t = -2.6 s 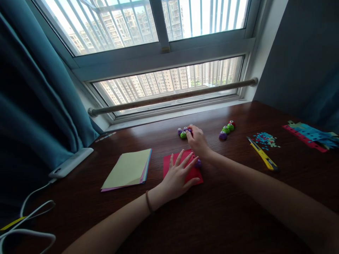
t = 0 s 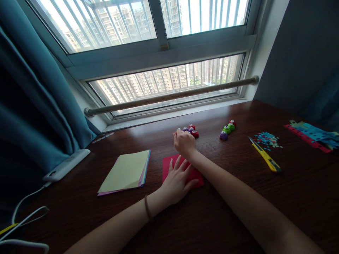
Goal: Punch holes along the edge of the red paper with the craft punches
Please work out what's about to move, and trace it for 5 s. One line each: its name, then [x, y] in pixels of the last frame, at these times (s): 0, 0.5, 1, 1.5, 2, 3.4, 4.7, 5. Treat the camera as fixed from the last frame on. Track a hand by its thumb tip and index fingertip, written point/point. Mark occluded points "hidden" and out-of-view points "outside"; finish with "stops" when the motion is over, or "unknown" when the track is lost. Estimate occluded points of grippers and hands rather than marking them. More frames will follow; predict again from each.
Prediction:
purple craft punch: hidden [198, 163] [198, 158] [217, 139] [214, 139] stops
red paper sheet: [182, 171] [182, 171] [182, 171] [182, 171] [177, 171] hidden [173, 173] [173, 173]
left hand: [198, 181]/[197, 163] [198, 180]/[196, 160] [197, 181]/[193, 158] [194, 180]/[191, 163] [189, 178]/[190, 163] unknown
right hand: [175, 133]/[177, 136] [196, 167]/[194, 152] [203, 160]/[198, 145] [218, 140]/[221, 133] [207, 152]/[206, 151] [198, 168]/[199, 169] [270, 118]/[274, 115] [274, 117]/[276, 114]

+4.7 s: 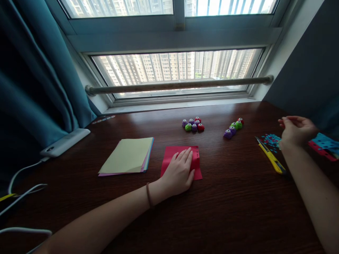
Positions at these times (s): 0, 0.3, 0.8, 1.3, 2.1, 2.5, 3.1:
right hand: [282, 119]/[288, 117] [286, 119]/[289, 116] [284, 119]/[288, 115] [283, 119]/[287, 113] [224, 135]/[221, 135] [224, 135]/[225, 129] [216, 140]/[215, 136]

